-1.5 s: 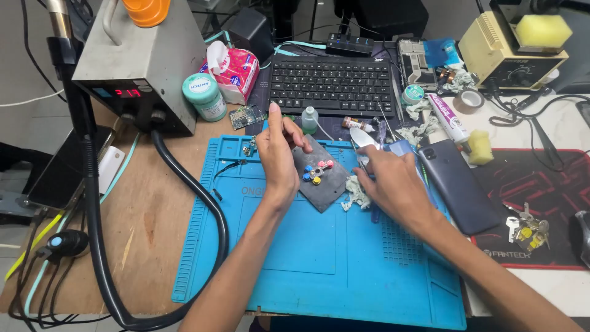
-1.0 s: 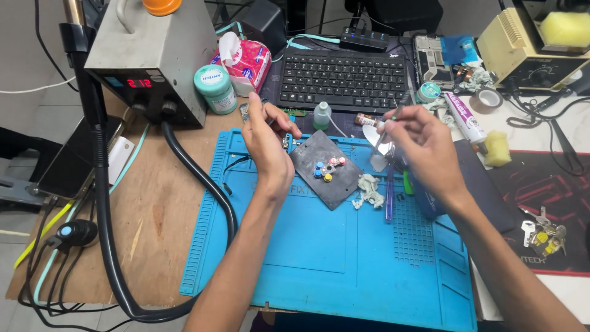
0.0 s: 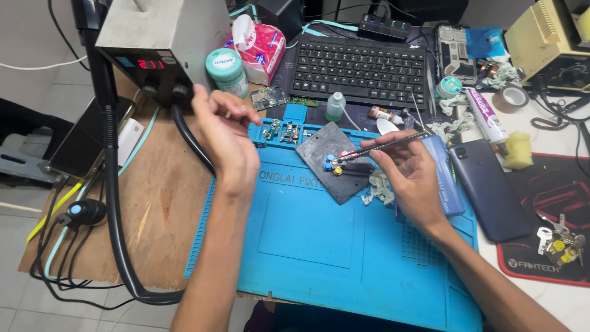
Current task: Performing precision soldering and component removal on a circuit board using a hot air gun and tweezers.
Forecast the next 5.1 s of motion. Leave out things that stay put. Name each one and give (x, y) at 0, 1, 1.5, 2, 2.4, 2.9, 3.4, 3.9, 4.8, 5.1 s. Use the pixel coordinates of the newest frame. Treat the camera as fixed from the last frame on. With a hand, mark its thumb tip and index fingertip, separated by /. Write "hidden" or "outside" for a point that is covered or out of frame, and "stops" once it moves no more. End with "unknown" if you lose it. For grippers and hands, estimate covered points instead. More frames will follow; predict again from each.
black hot air gun handle: (96, 53) (96, 53) (107, 58) (64, 47) (21, 48) (99, 30) (231, 93) (289, 135) (302, 124) (301, 122)
black metal tweezers: (382, 146) (264, 111) (271, 115) (273, 115) (286, 112) (390, 128) (407, 147) (407, 150) (383, 106) (390, 103)
left hand: (195, 84)/(234, 113) (67, 100)/(119, 93) (91, 92)/(119, 86) (30, 83)/(79, 67) outside/(22, 52) (17, 81)/(45, 45) (152, 87)/(213, 73) (273, 82)/(272, 114) (298, 66)/(298, 106) (295, 70)/(296, 108)
right hand: (370, 153)/(375, 140) (257, 118)/(259, 108) (262, 121)/(266, 115) (264, 121)/(269, 116) (275, 118)/(280, 114) (381, 136)/(385, 126) (399, 152)/(401, 145) (397, 158)/(397, 148) (378, 118)/(378, 101) (381, 117)/(382, 96)

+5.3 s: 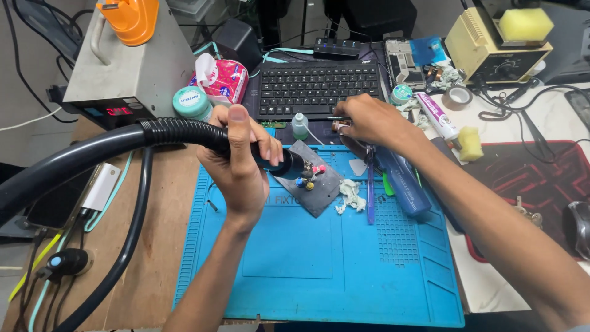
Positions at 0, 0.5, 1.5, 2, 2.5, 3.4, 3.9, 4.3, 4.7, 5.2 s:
black hot air gun handle: (256, 152) (249, 155) (247, 158) (250, 158) (251, 158) (251, 159) (250, 157) (274, 145) (276, 137) (264, 134)
black metal tweezers: (343, 118) (391, 116) (353, 186) (350, 187) (350, 188) (355, 185) (408, 132) (375, 119) (341, 122) (341, 160)
small amber flux bottle with needle: (340, 127) (359, 115) (332, 174) (329, 174) (329, 174) (334, 170) (380, 119) (369, 112) (338, 122) (332, 121)
left hand: (239, 108)/(248, 140) (227, 115)/(247, 146) (225, 121)/(244, 150) (228, 122)/(247, 150) (228, 123)/(248, 153) (225, 124)/(244, 153) (223, 120)/(237, 149) (273, 102)/(271, 135) (293, 96)/(281, 129) (277, 92)/(266, 125)
right hand: (341, 131)/(338, 113) (364, 119)/(369, 104) (340, 185)/(332, 169) (338, 186)/(330, 173) (339, 185)/(332, 173) (343, 183)/(335, 168) (386, 132)/(396, 119) (352, 126)/(357, 115) (337, 132)/(335, 120) (328, 206)/(346, 167)

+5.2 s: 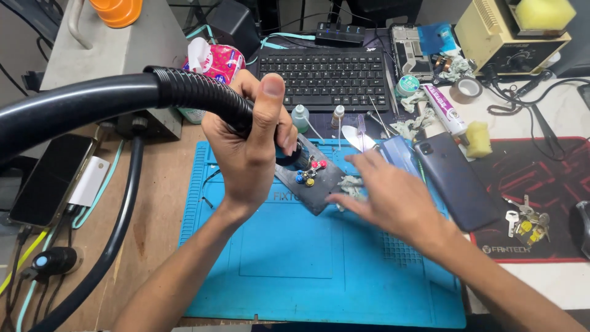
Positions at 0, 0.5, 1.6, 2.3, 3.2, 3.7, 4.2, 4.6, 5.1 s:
black hot air gun handle: (261, 129) (235, 122) (272, 136) (259, 102) (274, 134) (279, 137) (276, 135) (267, 131) (255, 122)
black metal tweezers: (342, 152) (340, 193) (379, 131) (375, 137) (359, 154) (369, 167) (365, 173) (366, 173) (365, 163)
left hand: (277, 81)/(263, 119) (246, 69)/(242, 115) (305, 102)/(281, 134) (296, 78)/(273, 109) (316, 103)/(299, 147) (323, 111)/(303, 152) (317, 110)/(296, 152) (312, 104)/(291, 146) (297, 93)/(267, 134)
right hand: (329, 202)/(348, 161) (313, 216)/(348, 179) (381, 125)/(356, 134) (380, 131)/(368, 135) (354, 163)/(354, 151) (361, 170)/(363, 163) (357, 176)/(361, 173) (358, 176)/(360, 171) (359, 168)/(364, 160)

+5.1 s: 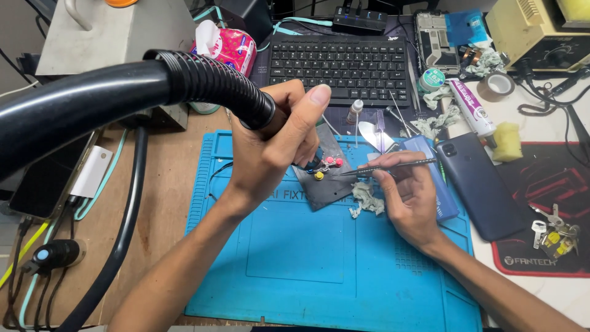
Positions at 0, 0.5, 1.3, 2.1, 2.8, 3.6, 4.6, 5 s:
black hot air gun handle: (273, 124) (263, 111) (254, 106) (260, 111) (296, 131) stops
black metal tweezers: (385, 167) (376, 154) (371, 155) (376, 154) stops
left hand: (323, 93)/(285, 138) (316, 80)/(278, 131) (310, 76)/(276, 128) (312, 78)/(279, 129) (345, 105)/(310, 148) stops
right hand: (378, 172)/(384, 163) (372, 161)/(374, 152) (369, 161)/(371, 152) (373, 160)/(377, 149) stops

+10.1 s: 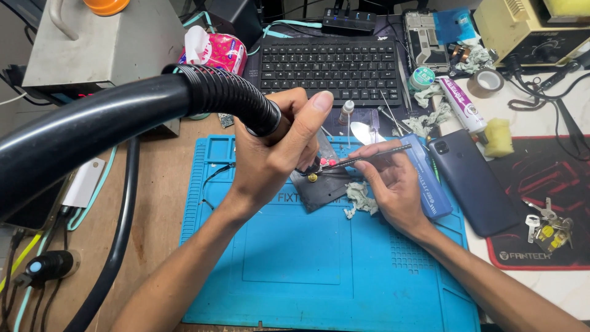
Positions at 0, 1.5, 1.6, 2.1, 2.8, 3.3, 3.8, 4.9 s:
left hand: (326, 99)/(293, 147) (329, 98)/(292, 146) (329, 97)/(291, 146) (328, 99)/(291, 146) (336, 104)/(302, 147) (335, 104)/(302, 149) (337, 104)/(299, 147) (339, 99)/(302, 146)

